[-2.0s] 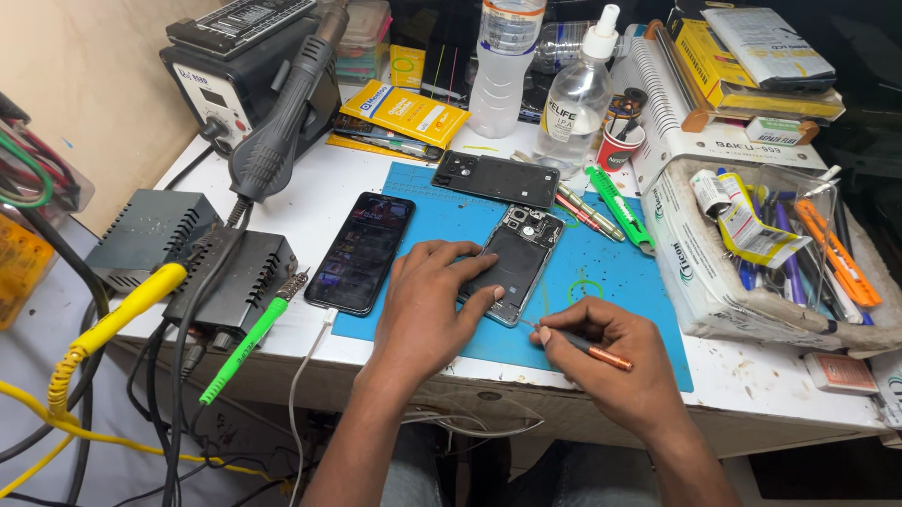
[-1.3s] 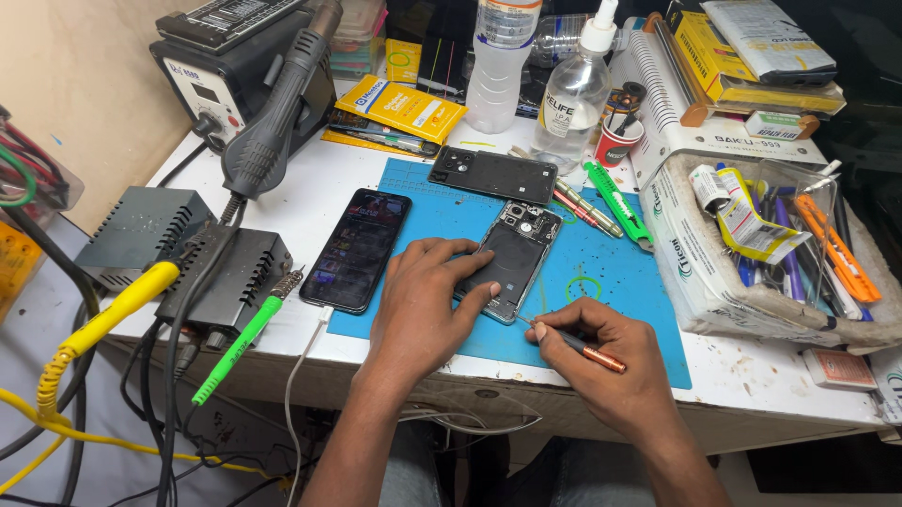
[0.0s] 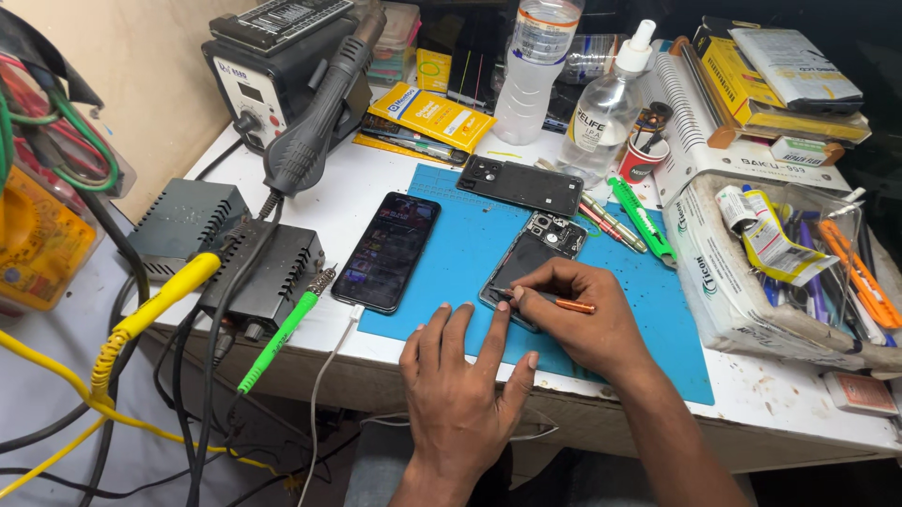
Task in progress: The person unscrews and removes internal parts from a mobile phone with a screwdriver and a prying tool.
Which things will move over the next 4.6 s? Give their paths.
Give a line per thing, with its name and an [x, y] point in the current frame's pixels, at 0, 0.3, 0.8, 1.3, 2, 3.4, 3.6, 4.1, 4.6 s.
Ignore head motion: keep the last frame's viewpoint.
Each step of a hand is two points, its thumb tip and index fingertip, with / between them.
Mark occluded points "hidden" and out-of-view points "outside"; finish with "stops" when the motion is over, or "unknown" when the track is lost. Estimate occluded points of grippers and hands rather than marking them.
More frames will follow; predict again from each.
copper-handled precision blade tool: [547, 299] [545, 300] [545, 301] [547, 302] [546, 304] [543, 301] [544, 302] [543, 300] [570, 288]
left hand: [534, 358]/[502, 309] [533, 359]/[501, 311] [533, 359]/[499, 312] [532, 359]/[497, 315] [532, 360]/[497, 315] [529, 360]/[497, 315] [530, 359]/[496, 314] [532, 358]/[497, 313] [486, 281]/[474, 285]
right hand: [523, 296]/[517, 293] [521, 297]/[515, 296] [522, 297]/[515, 296] [523, 297]/[516, 299] [519, 298]/[514, 300] [519, 296]/[515, 297] [522, 299]/[516, 297] [519, 295]/[515, 295] [545, 274]/[538, 272]

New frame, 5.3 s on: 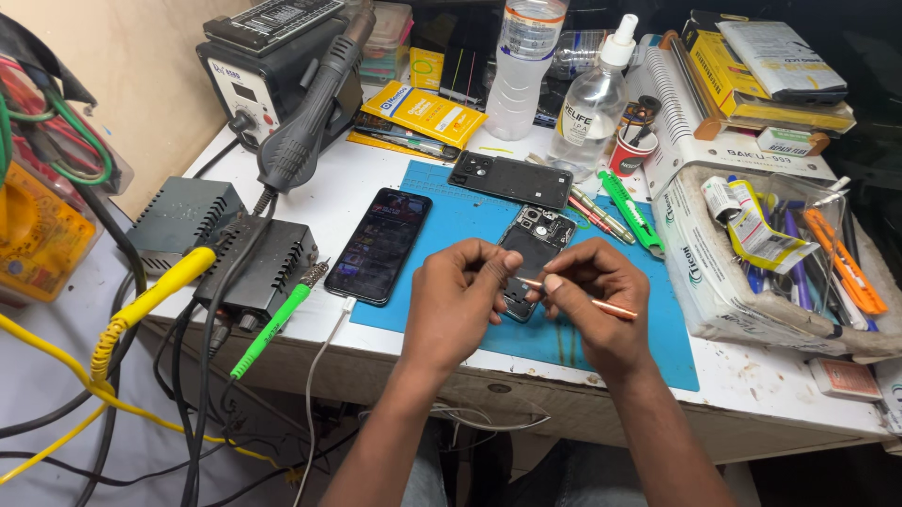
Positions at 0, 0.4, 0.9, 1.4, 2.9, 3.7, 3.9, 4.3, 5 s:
opened phone with exposed internals: [526, 262] [526, 262] [523, 264] [522, 286] [517, 290] stops
copper-handled precision blade tool: [581, 299] [708, 321] [687, 345] [631, 337] [577, 364] stops
left hand: [514, 256]/[511, 273] [509, 260]/[475, 229] [528, 307]/[493, 255] [511, 333]/[497, 252] [501, 344]/[499, 283] stops
right hand: [558, 280]/[557, 271] [702, 295]/[698, 290] [668, 317]/[670, 304] [603, 320]/[599, 304] [544, 345]/[547, 341] stops

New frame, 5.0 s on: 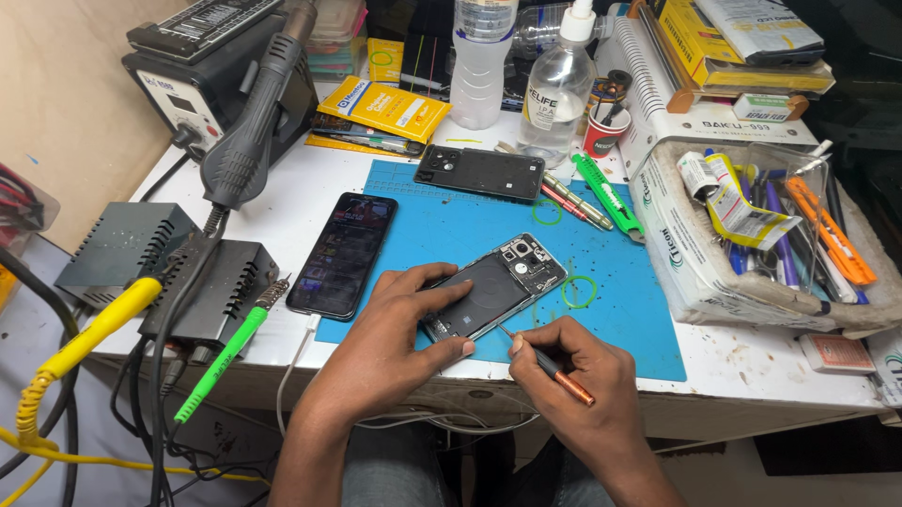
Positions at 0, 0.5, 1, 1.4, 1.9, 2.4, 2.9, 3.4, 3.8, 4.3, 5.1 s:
opened phone with exposed internals: [488, 290] [491, 289] [493, 292] [502, 293] [502, 288] [500, 283] [496, 268] [504, 274] [508, 272] [511, 277] [412, 277]
copper-handled precision blade tool: [550, 368] [552, 369] [557, 368] [594, 385] [695, 363] [634, 292] [647, 297] [649, 298] [665, 284] [670, 288] [604, 236]
left hand: [473, 354]/[466, 284] [473, 354]/[466, 286] [475, 357]/[471, 283] [520, 354]/[518, 350] [501, 313]/[486, 321] [511, 319]/[466, 252] [502, 316]/[483, 228] [504, 321]/[494, 235] [505, 325]/[483, 233] [508, 331]/[465, 232] [453, 306]/[389, 283]
right hand: [515, 346]/[522, 349] [518, 350]/[524, 347] [525, 346]/[531, 345] [557, 369]/[556, 366] [682, 337]/[675, 335] [606, 278]/[603, 273] [612, 279]/[610, 270] [617, 280]/[617, 268] [635, 270]/[630, 248] [643, 263]/[624, 251] [564, 231]/[582, 238]

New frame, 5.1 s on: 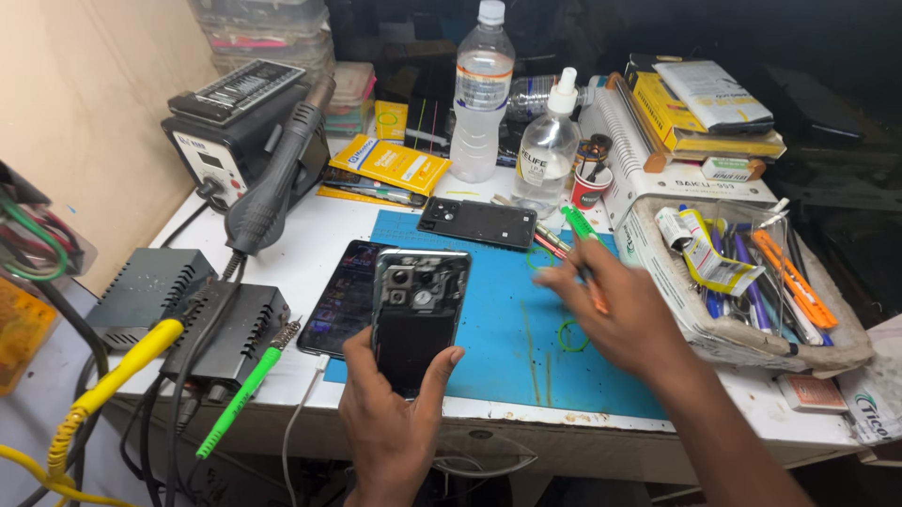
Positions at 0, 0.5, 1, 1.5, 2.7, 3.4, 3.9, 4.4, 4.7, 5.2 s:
opened phone with exposed internals: [417, 324] [407, 328] [430, 247] [463, 242] [461, 250] stops
black phone back cover: [478, 223] [475, 222] [627, 293] [652, 426] [758, 445] [747, 441] [743, 436] [737, 428] [568, 365] [540, 342]
copper-handled precision blade tool: [591, 286] [646, 304] [711, 325] [762, 440] [860, 490] hidden hidden hidden [637, 399] [685, 396]
left hand: [454, 350]/[395, 329] [450, 352]/[385, 331] [463, 282]/[388, 232] [483, 276]/[428, 226] [688, 384]/[572, 300] [674, 415]/[565, 317] [696, 415]/[574, 310] [676, 389]/[590, 304] [532, 320]/[513, 294] [525, 303]/[490, 268]
right hand: [554, 281]/[571, 287] [497, 254]/[490, 188] [625, 345]/[688, 301] [733, 457]/[730, 464] [809, 491]/[784, 487] [804, 486]/[774, 468] unknown

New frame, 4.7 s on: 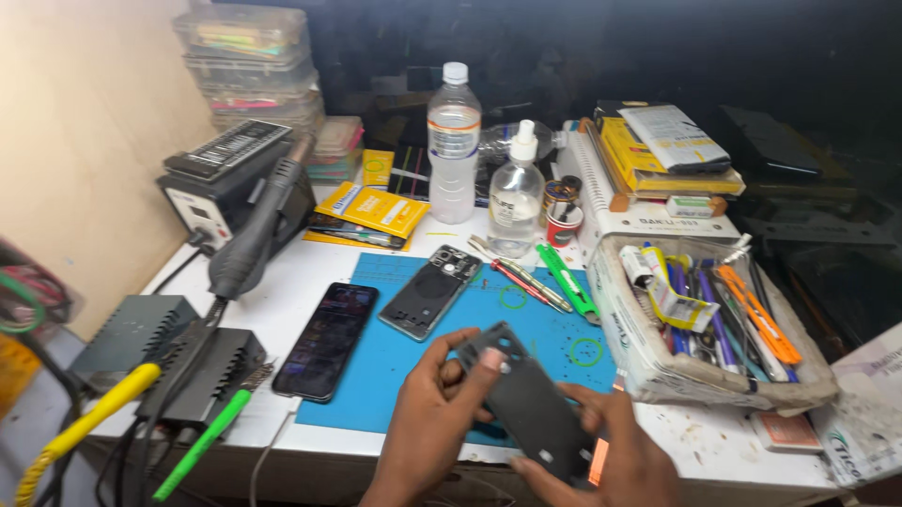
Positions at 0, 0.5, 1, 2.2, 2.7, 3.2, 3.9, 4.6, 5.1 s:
black phone back cover: [530, 406] [504, 381] [499, 375] stops
copper-handled precision blade tool: [605, 439] [650, 437] [624, 450] [618, 455] [612, 449] [614, 450] [610, 448] [614, 448] [605, 440]
left hand: [488, 360]/[476, 334] [489, 343]/[457, 307] [478, 331]/[447, 310] [538, 390]/[527, 359] [538, 391]/[529, 364] [537, 393]/[527, 367] [535, 391]/[525, 370] [538, 388]/[531, 363] [538, 389]/[530, 362]
right hand: [528, 468]/[585, 407] [633, 415]/[607, 393] [586, 435]/[588, 419] [580, 435]/[586, 429] [578, 428]/[583, 425] [575, 428]/[580, 425] [575, 425]/[580, 422] [574, 423]/[580, 418] [570, 419]/[575, 415]

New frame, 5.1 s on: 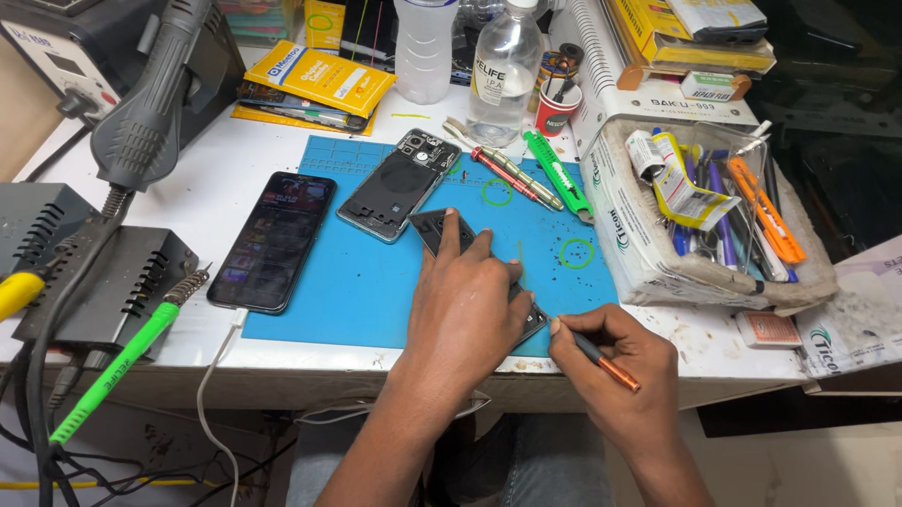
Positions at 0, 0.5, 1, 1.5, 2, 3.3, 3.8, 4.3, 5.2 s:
copper-handled precision blade tool: [595, 355] [594, 354] [609, 350] [599, 355] [595, 353] [593, 352] [594, 351] [592, 352] [560, 324]
left hand: [526, 302]/[517, 272] [525, 302]/[516, 274] [521, 303]/[516, 275] [516, 296]/[514, 269] [512, 295]/[512, 271] [514, 297]/[511, 271] [515, 296]/[513, 270] [512, 297]/[510, 271] [501, 290]/[512, 267]
right hand: [558, 334]/[562, 329] [558, 332]/[563, 331] [570, 330]/[570, 321] [562, 341]/[563, 332] [558, 336]/[561, 329] [555, 329]/[559, 329] [557, 326]/[562, 331] [555, 323]/[561, 329] [530, 308]/[537, 293]

